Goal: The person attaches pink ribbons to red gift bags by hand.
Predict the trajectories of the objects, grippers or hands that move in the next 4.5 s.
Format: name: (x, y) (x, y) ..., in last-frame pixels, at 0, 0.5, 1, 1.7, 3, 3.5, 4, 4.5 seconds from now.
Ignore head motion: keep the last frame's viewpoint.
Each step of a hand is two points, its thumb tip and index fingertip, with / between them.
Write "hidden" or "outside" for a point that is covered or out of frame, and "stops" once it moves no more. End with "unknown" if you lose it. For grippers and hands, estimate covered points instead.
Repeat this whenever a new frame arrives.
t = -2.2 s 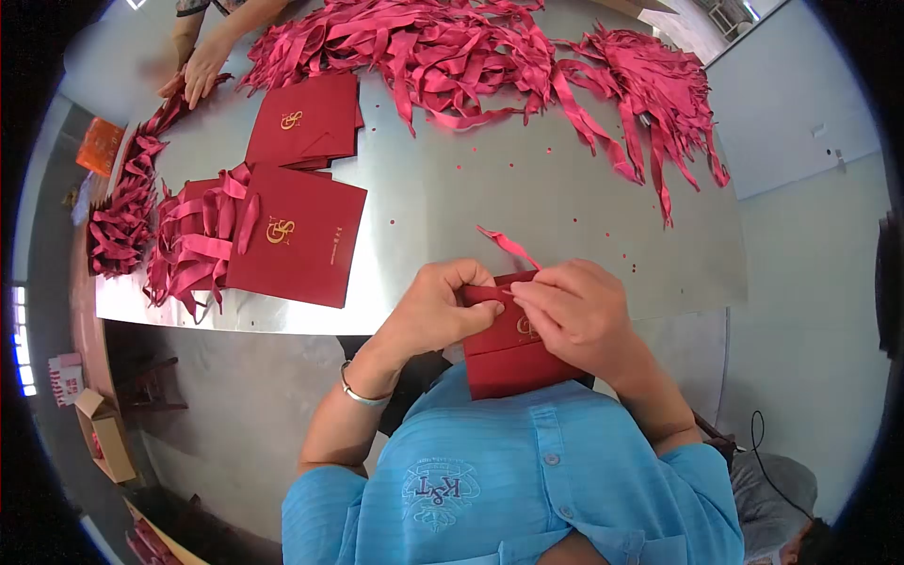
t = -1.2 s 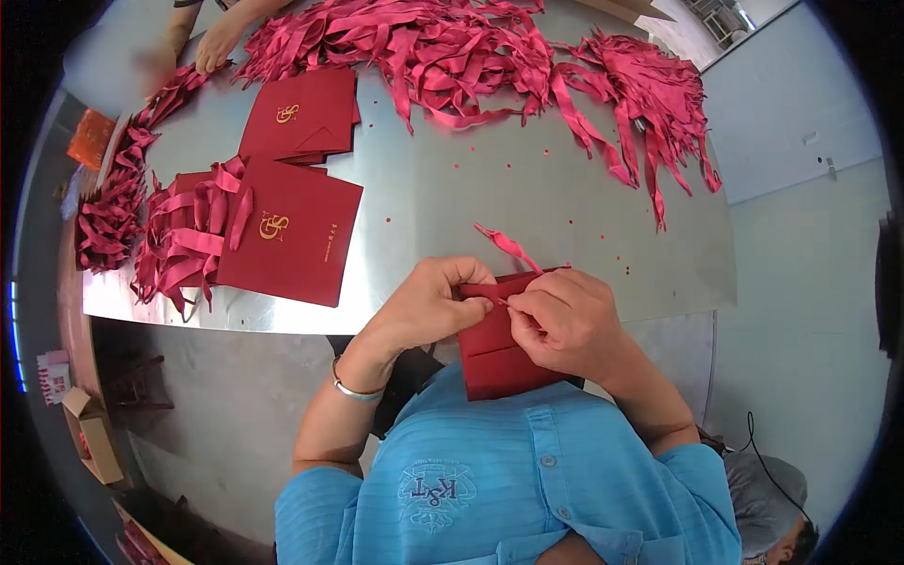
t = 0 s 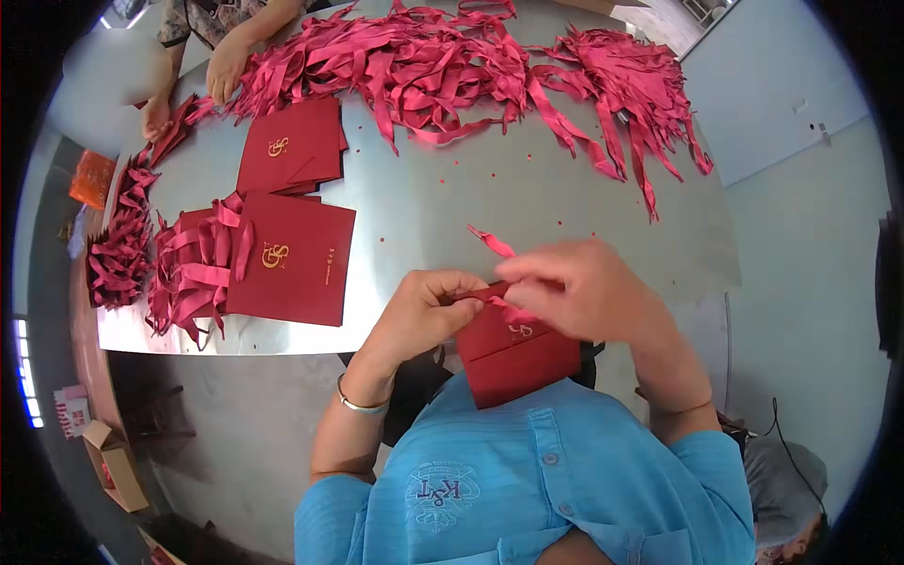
red gift bag with gold logo: (517, 343) (528, 340) (534, 336) (531, 333) (529, 347) (543, 347) stops
pink ribbon: (511, 309) (529, 314) (537, 309) (522, 327) (527, 330) (532, 307) (515, 300) (521, 318)
left hand: (478, 306)/(490, 296) (482, 299)/(482, 289) (484, 297)/(483, 285) (487, 305)/(483, 293) (483, 307)/(501, 292) (508, 325)/(510, 302) (497, 303)/(502, 300) (492, 314)/(502, 296)
right hand: (519, 299)/(509, 283) (505, 270)/(482, 267) (501, 273)/(478, 271) (501, 300)/(475, 274) (543, 343)/(546, 335) (552, 309)/(544, 305) (529, 295)/(519, 299) (572, 286)/(560, 278)

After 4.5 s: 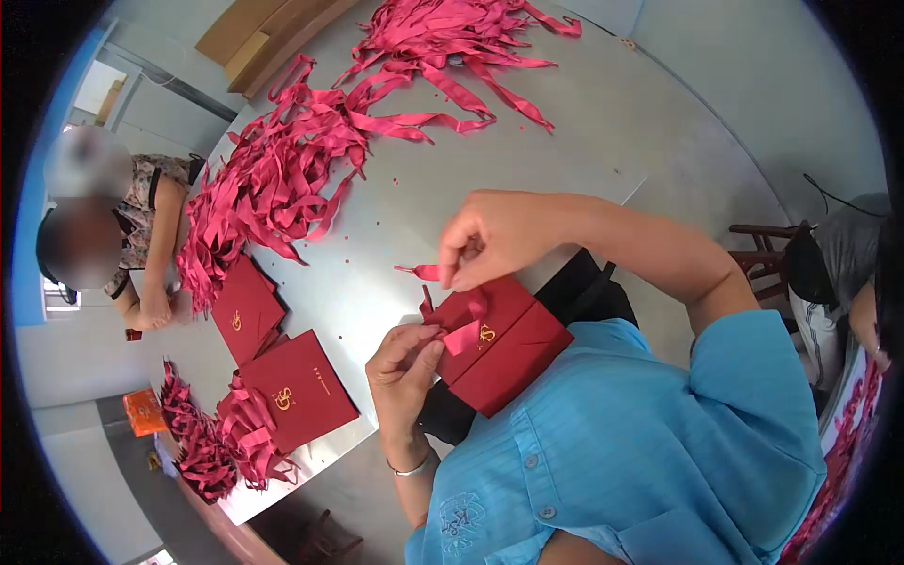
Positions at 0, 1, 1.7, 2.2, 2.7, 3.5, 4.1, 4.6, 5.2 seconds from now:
pink ribbon: (466, 332) (449, 317) (476, 336) (471, 339) (460, 339) (488, 346) (467, 325) (465, 318) (471, 312)
right hand: (464, 293)/(453, 290) (472, 315)/(482, 316) (490, 307)/(460, 287) (469, 323)/(442, 314) (468, 325)/(447, 326) (432, 313)/(429, 316) (415, 279)/(412, 279) (467, 272)/(488, 268) (460, 263)/(480, 261)

